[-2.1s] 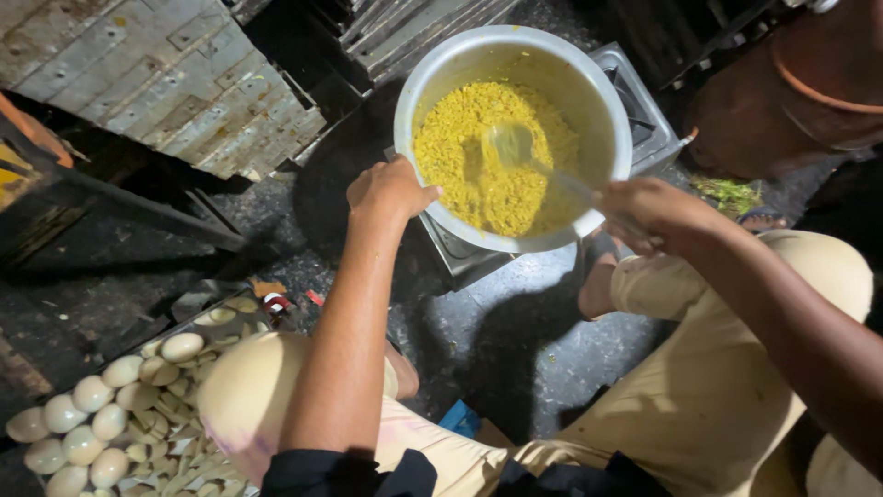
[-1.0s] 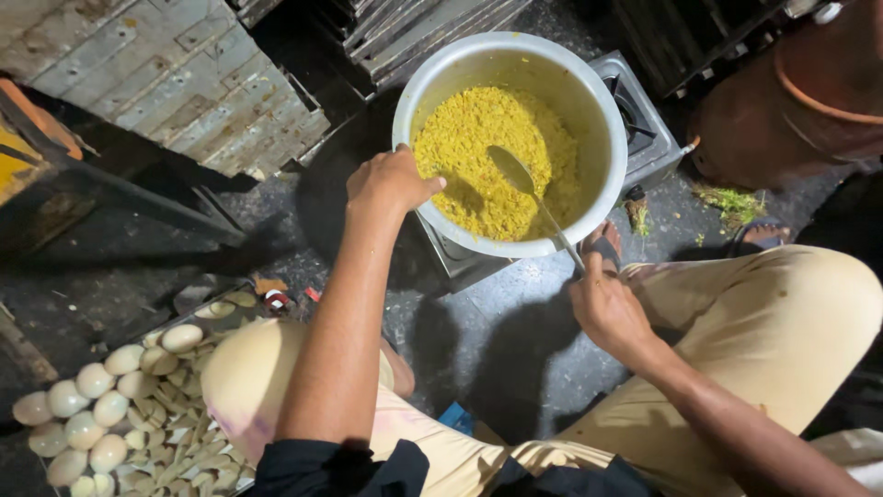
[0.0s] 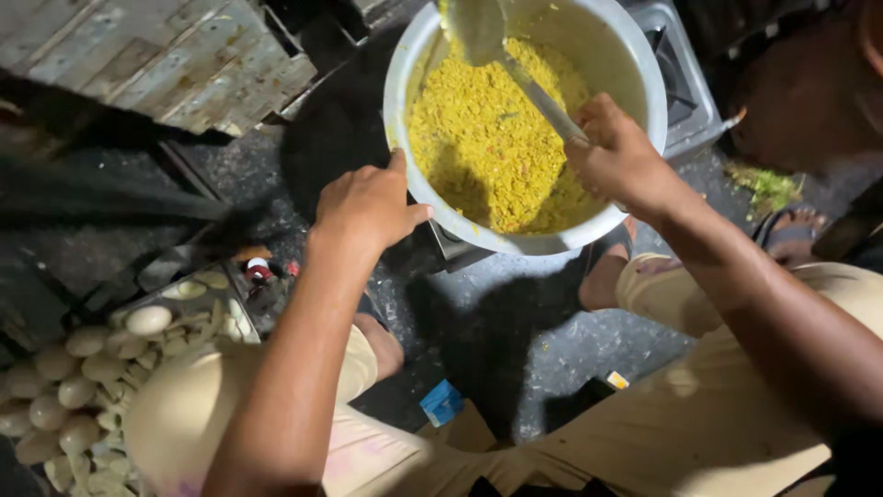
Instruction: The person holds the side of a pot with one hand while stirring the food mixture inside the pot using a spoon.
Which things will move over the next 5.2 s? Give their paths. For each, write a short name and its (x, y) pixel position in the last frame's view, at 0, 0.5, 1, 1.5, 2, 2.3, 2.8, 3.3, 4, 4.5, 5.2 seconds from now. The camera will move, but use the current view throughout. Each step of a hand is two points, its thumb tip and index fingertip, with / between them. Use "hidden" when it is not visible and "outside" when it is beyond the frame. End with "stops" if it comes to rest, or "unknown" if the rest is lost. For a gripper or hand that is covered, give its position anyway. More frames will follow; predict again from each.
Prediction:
long metal spoon: (533, 94) (573, 103) (567, 108) (563, 109) (570, 191) (577, 205) (590, 212) (523, 119) (490, 132) (505, 155) (528, 111)
left hand: (426, 211)/(396, 149) (428, 217)/(394, 156) (430, 215)/(397, 156) (431, 219)/(399, 159) (435, 219)/(387, 144) (438, 217)/(384, 148) (437, 215)/(376, 148) (434, 207)/(380, 134) (433, 185)/(373, 112) (434, 180)/(367, 103) (416, 193)/(355, 117)
right hand: (569, 144)/(574, 114) (594, 136)/(602, 140) (594, 152)/(601, 148) (606, 156)/(610, 130) (638, 211)/(614, 199) (669, 215)/(646, 206) (641, 243)/(602, 217) (547, 154)/(533, 153) (524, 174)/(519, 157) (584, 177)/(565, 160) (576, 140)/(571, 130)

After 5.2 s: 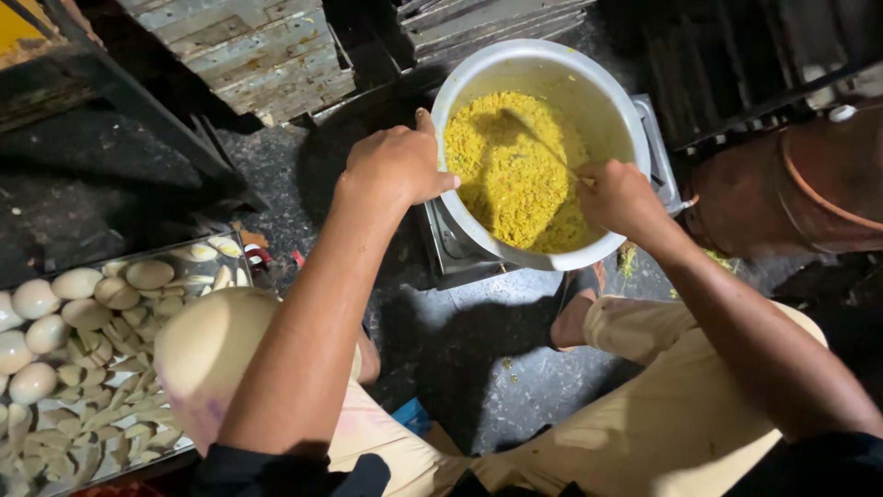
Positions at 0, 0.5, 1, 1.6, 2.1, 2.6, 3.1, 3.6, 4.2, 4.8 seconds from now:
long metal spoon: (552, 152) (565, 149) (583, 136) (569, 227) (606, 175) (561, 205) (633, 196) (561, 122) (543, 204) (554, 170)
left hand: (455, 184)/(416, 107) (455, 195)/(430, 122) (453, 205)/(425, 138) (461, 213)/(438, 151) (460, 217)/(439, 158) (464, 201)/(435, 136) (466, 187)/(439, 114) (468, 186)/(440, 116) (461, 195)/(435, 132) (455, 210)/(447, 145)
right hand: (588, 184)/(584, 177) (611, 180)/(595, 161) (617, 173)/(609, 149) (628, 274)/(666, 289) (649, 216)/(627, 197) (626, 228)/(592, 201) (704, 203)/(673, 163) (649, 157)/(603, 118) (585, 247)/(577, 226) (573, 208)/(581, 196)

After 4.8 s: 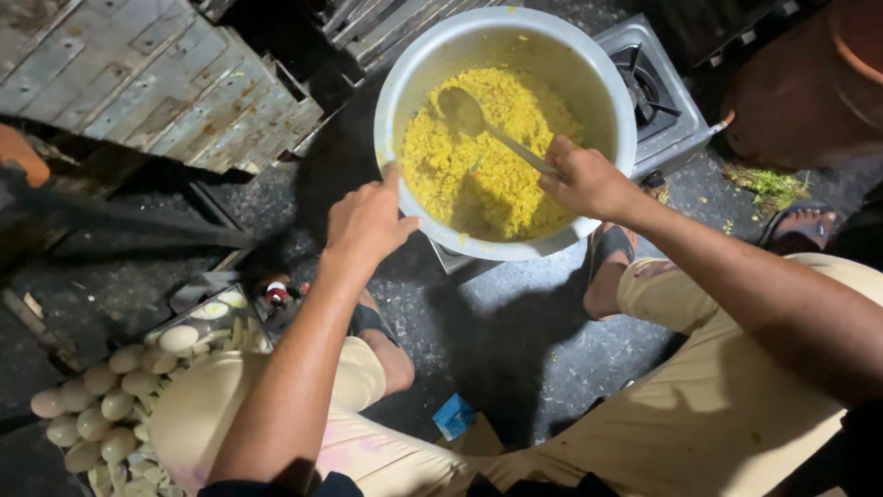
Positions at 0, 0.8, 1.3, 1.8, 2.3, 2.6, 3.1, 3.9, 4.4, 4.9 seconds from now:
long metal spoon: (515, 146) (518, 134) (522, 107) (517, 126) (535, 129) (533, 130) (525, 144) (552, 120) (546, 136) (562, 135)
left hand: (416, 222)/(390, 160) (423, 221)/(370, 165) (434, 228)/(369, 160) (433, 225)/(367, 158) (431, 217)/(369, 150) (438, 210)/(393, 144) (431, 206)/(422, 147) (412, 200)/(392, 132) (399, 203)/(360, 141) (398, 194)/(360, 131)
right hand: (545, 180)/(553, 164) (537, 158)/(535, 153) (550, 143)/(554, 123) (553, 157)/(549, 137) (571, 164)/(567, 142) (570, 162)/(563, 143) (561, 178)/(555, 157) (589, 162)/(589, 135) (577, 171)/(569, 163) (598, 178)/(584, 147)

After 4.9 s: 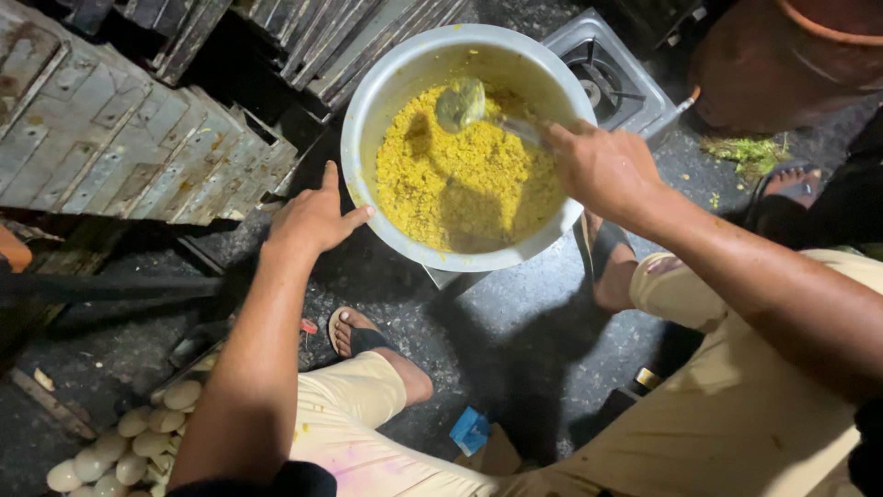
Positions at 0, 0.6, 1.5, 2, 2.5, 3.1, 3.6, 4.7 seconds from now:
long metal spoon: (520, 130) (520, 111) (529, 105) (505, 156) (467, 209) (496, 138) (518, 93) (489, 174)
left hand: (371, 215)/(324, 160) (366, 204)/(334, 182) (353, 206)/(337, 171) (355, 200)/(348, 188) (355, 201)/(348, 191) (354, 202)/(345, 182) (351, 202)/(354, 190) (366, 202)/(357, 192)
right hand: (565, 167)/(545, 138) (571, 152)/(559, 121) (561, 132)/(564, 109) (532, 190)/(537, 182) (482, 219)/(471, 220) (541, 169)/(534, 149) (552, 115)/(541, 105) (515, 180)/(493, 180)

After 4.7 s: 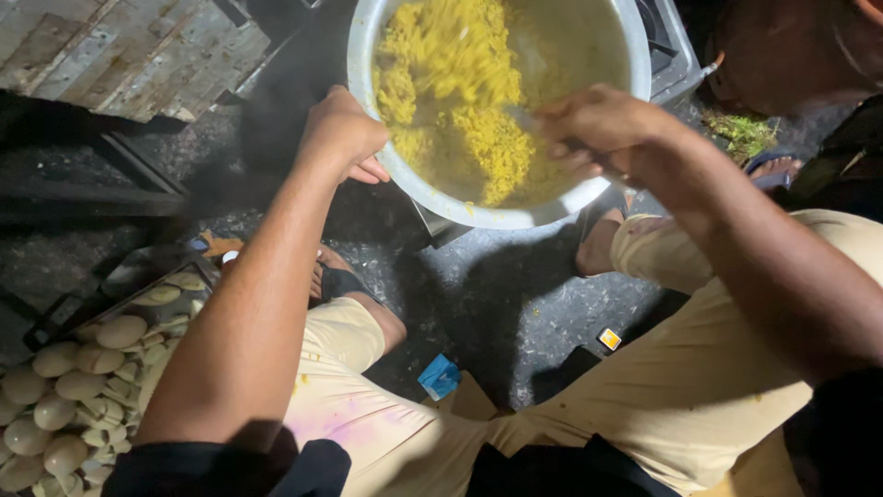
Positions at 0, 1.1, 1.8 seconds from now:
long metal spoon: (521, 119) (518, 145) (581, 136)
left hand: (375, 129)/(361, 115) (390, 126)/(379, 99) (402, 125)/(391, 125)
right hand: (552, 130)/(523, 126) (559, 154)/(559, 141) (569, 134)/(558, 113)

